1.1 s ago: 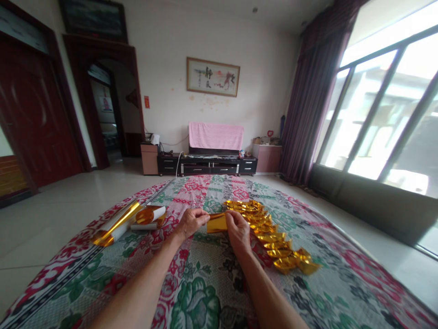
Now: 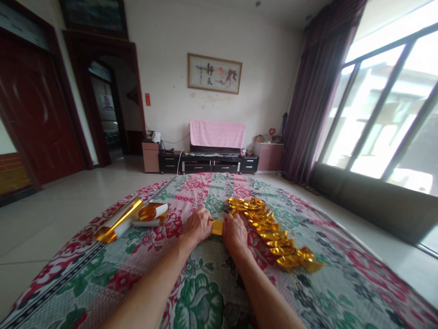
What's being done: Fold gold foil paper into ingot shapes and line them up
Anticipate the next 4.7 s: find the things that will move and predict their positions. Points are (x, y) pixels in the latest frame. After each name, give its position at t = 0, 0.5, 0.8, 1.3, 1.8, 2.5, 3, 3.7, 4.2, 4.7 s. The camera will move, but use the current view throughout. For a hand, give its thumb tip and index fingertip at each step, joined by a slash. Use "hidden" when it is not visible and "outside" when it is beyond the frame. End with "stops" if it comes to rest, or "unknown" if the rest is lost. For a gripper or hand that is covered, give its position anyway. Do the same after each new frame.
left hand: (208, 220)/(210, 221) (210, 222)/(213, 224) (212, 227)/(213, 225) (212, 230)/(212, 225) (211, 231)/(212, 226) (211, 231)/(211, 226) (215, 228)/(212, 226) (206, 227)/(212, 226) (211, 229)/(213, 225) (219, 218)/(225, 216)
right hand: (227, 220)/(225, 222) (226, 222)/(224, 224) (224, 228)/(223, 227) (225, 230)/(223, 228) (227, 229)/(223, 227) (221, 229)/(224, 228) (226, 230)/(225, 228) (227, 229)/(225, 228) (231, 228)/(226, 224) (245, 209)/(238, 199)

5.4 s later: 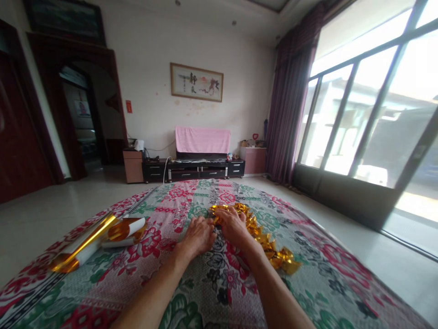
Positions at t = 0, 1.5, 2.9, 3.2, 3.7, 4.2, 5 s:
gold foil paper sheet: hidden hidden (198, 228) (196, 215) (202, 221) (203, 215) (201, 230)
left hand: (216, 234)/(214, 235) (218, 229)/(222, 224) (198, 216)/(198, 221) (194, 206)/(195, 211) (205, 215)/(205, 221) (202, 222)/(207, 216) (199, 224)/(203, 220)
right hand: (225, 222)/(213, 214) (233, 220)/(225, 217) (203, 219)/(207, 212) (214, 218)/(216, 213) (207, 218)/(204, 219) (210, 218)/(207, 216) (211, 222)/(207, 222)

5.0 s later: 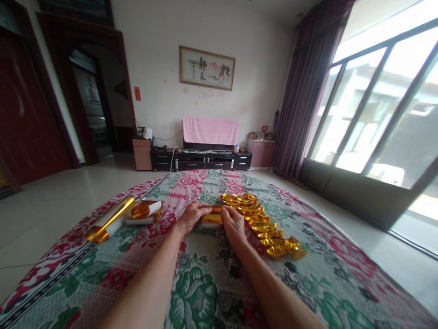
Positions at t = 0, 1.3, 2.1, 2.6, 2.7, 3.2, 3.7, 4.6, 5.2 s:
gold foil paper sheet: (213, 216) (211, 223) (211, 223) (211, 223) (211, 223) (208, 226) (206, 222) (209, 221) (210, 222)
left hand: (212, 210)/(215, 207) (208, 217)/(209, 219) (210, 223)/(209, 224) (207, 225)/(209, 220) (206, 224)/(208, 219) (201, 225)/(206, 219) (193, 220)/(202, 212) (207, 228)/(210, 224) (206, 226)/(210, 225)
right hand: (223, 208)/(219, 209) (219, 218)/(216, 214) (217, 220)/(215, 220) (216, 226)/(215, 224) (217, 227)/(215, 223) (220, 227)/(214, 226) (215, 224)/(214, 223) (215, 224)/(212, 226) (217, 227)/(214, 228)

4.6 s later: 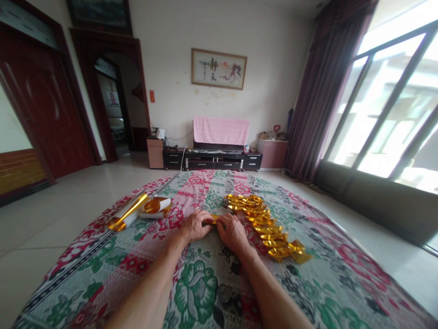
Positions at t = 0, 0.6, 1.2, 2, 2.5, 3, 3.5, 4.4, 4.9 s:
left hand: (211, 226)/(215, 222) (211, 224)/(214, 224) (212, 216)/(213, 217) (211, 214)/(211, 217) (211, 215)/(212, 217) (210, 216)/(212, 218) (211, 210)/(213, 212) (215, 207)/(216, 209) (215, 209)/(217, 213)
right hand: (220, 222)/(216, 225) (221, 226)/(218, 226) (224, 218)/(221, 216) (222, 215)/(221, 219) (221, 216)/(221, 219) (222, 216)/(222, 218) (221, 210)/(221, 208) (220, 208)/(218, 206) (219, 211)/(216, 207)

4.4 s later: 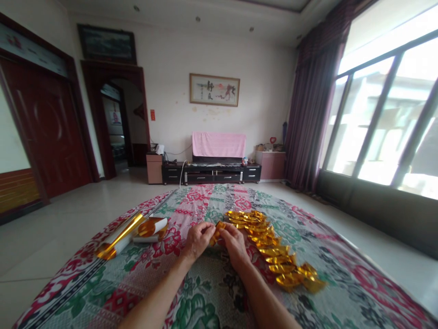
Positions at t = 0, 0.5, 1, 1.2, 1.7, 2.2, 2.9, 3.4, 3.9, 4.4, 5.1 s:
gold foil paper sheet: (217, 233) (215, 238) (216, 239) (216, 239) (216, 240) (216, 241) (216, 241) (216, 242) (216, 245) (220, 237) (218, 237)
left hand: (214, 227)/(216, 229) (214, 229)/(216, 234) (214, 231)/(218, 232) (214, 232)/(218, 232) (214, 231)/(218, 234) (215, 232)/(219, 234) (217, 233)/(218, 235) (216, 233)/(219, 234) (217, 236)/(220, 235) (217, 240)/(222, 234) (214, 237)/(218, 233)

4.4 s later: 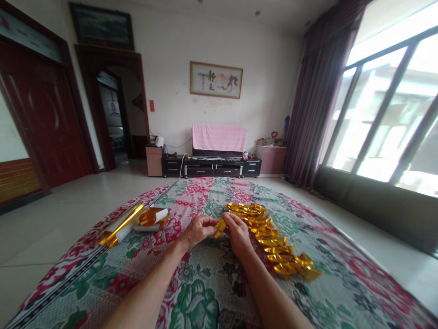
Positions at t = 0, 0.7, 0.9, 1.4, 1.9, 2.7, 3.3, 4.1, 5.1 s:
gold foil paper sheet: (220, 228) (218, 227) (217, 227) (212, 229) (213, 232) stops
left hand: (217, 230)/(222, 225) (214, 228)/(218, 224) (212, 227)/(216, 224) (207, 226)/(211, 227) (206, 229)/(212, 231) (206, 230)/(211, 233) (205, 230)/(210, 233) (205, 230)/(210, 233) (203, 234)/(209, 233)
right hand: (226, 216)/(223, 216) (225, 216)/(222, 216) (223, 217)/(221, 217) (221, 223)/(218, 225) (222, 227)/(220, 230) (223, 228)/(221, 231) (224, 227)/(221, 231) (221, 228)/(219, 232) (219, 230)/(220, 232)

